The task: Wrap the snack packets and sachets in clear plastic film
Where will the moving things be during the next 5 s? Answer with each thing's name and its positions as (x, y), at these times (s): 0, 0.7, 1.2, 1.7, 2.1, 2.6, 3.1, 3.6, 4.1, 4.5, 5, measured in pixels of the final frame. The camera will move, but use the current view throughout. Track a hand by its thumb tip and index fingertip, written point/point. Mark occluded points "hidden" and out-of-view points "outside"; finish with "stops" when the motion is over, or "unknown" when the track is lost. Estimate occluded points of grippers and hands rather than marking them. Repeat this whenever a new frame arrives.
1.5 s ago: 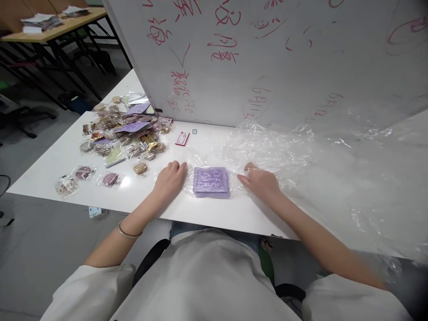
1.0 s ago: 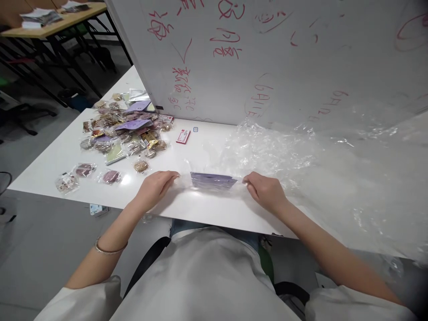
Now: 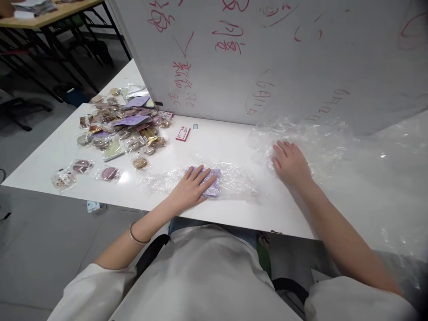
purple sachet: (207, 183) (213, 185) (209, 185) (217, 192) (231, 201) (383, 193) outside outside stops
clear plastic film sheet: (204, 182) (196, 184) (191, 183) (218, 183) (232, 201) (390, 195) outside outside stops
clear plastic film sheet: hidden hidden hidden hidden (297, 150) (297, 150) (297, 150) (314, 134) (236, 168) (217, 160) (218, 55)
left hand: (206, 194)/(216, 176) (226, 206)/(224, 182) (181, 200)/(188, 207) (210, 202)/(228, 185) (227, 201)/(224, 204) (230, 180)/(231, 174) (240, 181)/(236, 174) (236, 177)/(239, 174) (176, 162)/(177, 166) (149, 173)/(159, 168) (118, 40)/(137, 82)
right hand: (275, 158)/(272, 149) (233, 180)/(229, 165) (200, 202)/(210, 172) (214, 196)/(212, 189) (229, 214)/(228, 187) (376, 205)/(372, 203) outside (295, 153)/(282, 143) (279, 169)/(275, 167) (292, 122)/(259, 143) outside

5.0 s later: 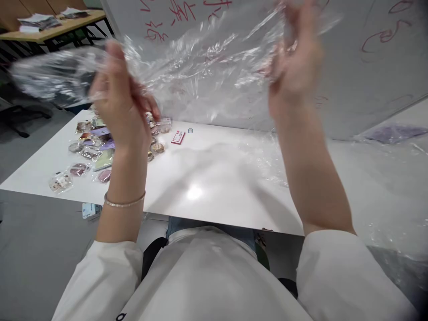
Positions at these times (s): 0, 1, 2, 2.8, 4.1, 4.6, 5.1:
clear plastic film sheet: (197, 67) (217, 175) (209, 171) (209, 171) (209, 171) (214, 167) (216, 163)
small round wrapped snack: hidden hidden (179, 152) (211, 180) (214, 185) stops
left hand: (115, 54)/(132, 89) (204, 158)/(200, 147) (183, 152)/(177, 139) (206, 185)/(215, 180) (201, 228)/(210, 201) (163, 179)/(165, 182) (174, 178)/(179, 169)
right hand: (306, 14)/(269, 14) (210, 176)/(217, 155) (216, 179)/(220, 160) (216, 197)/(213, 174) (238, 221)/(231, 217) (255, 179)/(251, 181) (248, 172)/(249, 165)

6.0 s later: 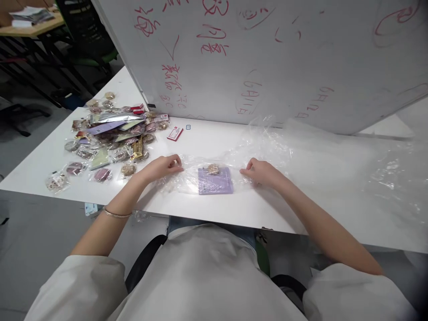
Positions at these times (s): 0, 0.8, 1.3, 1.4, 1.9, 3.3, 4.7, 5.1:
clear plastic film sheet: (212, 176) (207, 177) (199, 175) (199, 174) (186, 179) hidden hidden hidden
small round wrapped snack: (213, 169) (207, 188) hidden hidden hidden hidden hidden hidden
purple sachet: (215, 181) (208, 176) (209, 173) (210, 173) (203, 176) hidden hidden hidden
clear plastic film sheet: hidden hidden hidden hidden (266, 159) (266, 159) (212, 182) (222, 147)
left hand: (182, 168)/(180, 166) (171, 169)/(173, 168) (224, 199)/(225, 178) (225, 198)/(226, 180) (170, 202)/(178, 205) (230, 193)/(234, 178) (182, 157)/(182, 166) (162, 155)/(162, 146)
right hand: (243, 171)/(248, 170) (239, 171)/(238, 168) (248, 171)/(238, 164) (237, 164)/(243, 145) (205, 197)/(199, 177) (365, 118)/(357, 124) (246, 152)/(248, 152) (272, 121)/(290, 83)

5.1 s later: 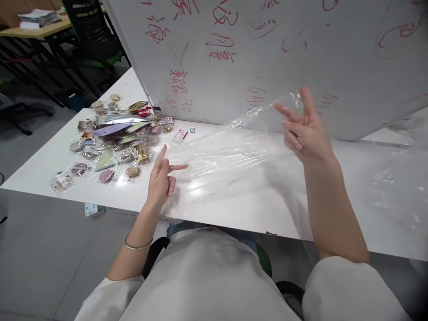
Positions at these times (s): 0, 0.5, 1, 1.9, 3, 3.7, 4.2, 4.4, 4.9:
clear plastic film sheet: (231, 152) (211, 168) (206, 170) (206, 170) (206, 170) (206, 170) (220, 166) (220, 163) (220, 168)
gold snack packet: (142, 152) (142, 152) (142, 145) (212, 184) hidden (228, 192) (228, 192) (228, 192) (225, 186)
green and silver sachet: hidden hidden hidden (129, 131) (228, 181) (223, 177) stops
left hand: (169, 158)/(169, 149) (174, 160)/(168, 157) (143, 151)/(139, 147) (140, 139)/(134, 128) (197, 184)/(209, 178) (196, 218)/(203, 207) (185, 173)/(177, 178) (173, 174)/(173, 164) (185, 183)/(189, 183)
right hand: (279, 126)/(297, 91) (257, 173)/(271, 159) (224, 195)/(223, 175) (219, 198)/(215, 178) (222, 194)/(212, 189) (247, 210)/(240, 211) (246, 172)/(251, 176) (255, 177)/(255, 172) (255, 189)/(243, 184)

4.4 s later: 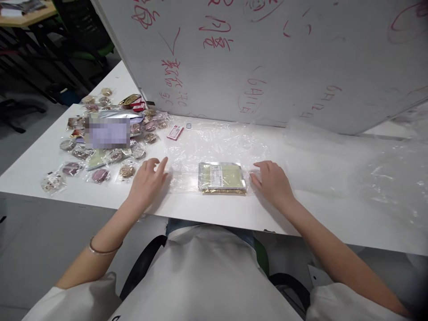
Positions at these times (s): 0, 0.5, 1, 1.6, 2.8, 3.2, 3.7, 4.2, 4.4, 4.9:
clear plastic film sheet: (215, 162) (215, 168) (213, 176) (212, 181) (232, 182) (233, 182) (235, 182) (220, 176) (221, 176) (260, 199)
gold snack packet: (224, 192) (221, 186) (219, 170) hidden hidden hidden hidden hidden hidden (260, 178)
green and silver sachet: (221, 177) (218, 179) (216, 183) (221, 185) (223, 178) (221, 181) (221, 177) (220, 176) (221, 176) (259, 201)
left hand: (168, 173)/(168, 163) (180, 183)/(185, 182) (185, 167)/(179, 168) (168, 171)/(174, 173) (209, 179)/(214, 162) (236, 198)/(235, 177) (222, 188)/(234, 173) (224, 194)/(233, 186) (219, 194)/(233, 182) (227, 194)/(239, 179)
right hand: (253, 175)/(253, 169) (253, 187)/(241, 182) (242, 165)/(246, 174) (256, 176)/(250, 180) (210, 180)/(199, 167) (262, 202)/(258, 196) (260, 186)/(249, 178) (212, 191)/(220, 168) (207, 202)/(217, 171) (278, 202)/(271, 189)

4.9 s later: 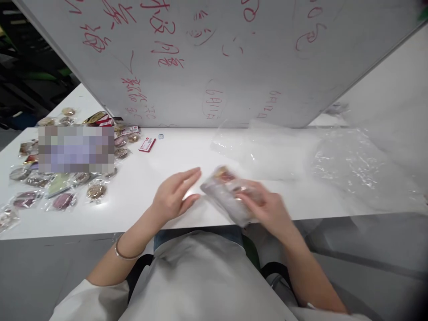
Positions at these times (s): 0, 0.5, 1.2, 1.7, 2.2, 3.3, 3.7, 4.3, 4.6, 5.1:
clear plastic film sheet: (229, 194) (273, 163) (326, 124) (326, 124) (326, 124) hidden hidden hidden hidden hidden
green and silver sachet: (229, 196) (273, 164) (326, 124) (326, 124) (326, 124) hidden hidden hidden hidden hidden
translucent plastic sheet: (278, 156) (278, 156) (278, 163) (262, 156) (315, 165) hidden hidden hidden hidden hidden
clear plastic film sheet: hidden hidden hidden (223, 170) (232, 187) (213, 194) (169, 170) (178, 181) (175, 183) (175, 183)
round brown wrapped snack: (96, 190) (96, 190) (96, 190) (96, 190) (96, 190) (96, 190) (96, 190) (96, 190) (96, 195) (179, 202)
left hand: (195, 194)/(202, 178) (203, 190)/(208, 171) (202, 196)/(210, 192) (197, 184)/(201, 180) (217, 208)/(223, 188) (183, 180)/(183, 182) (148, 194)/(143, 201) (108, 195)/(98, 195) (110, 195)/(103, 187) (148, 188)/(146, 177)

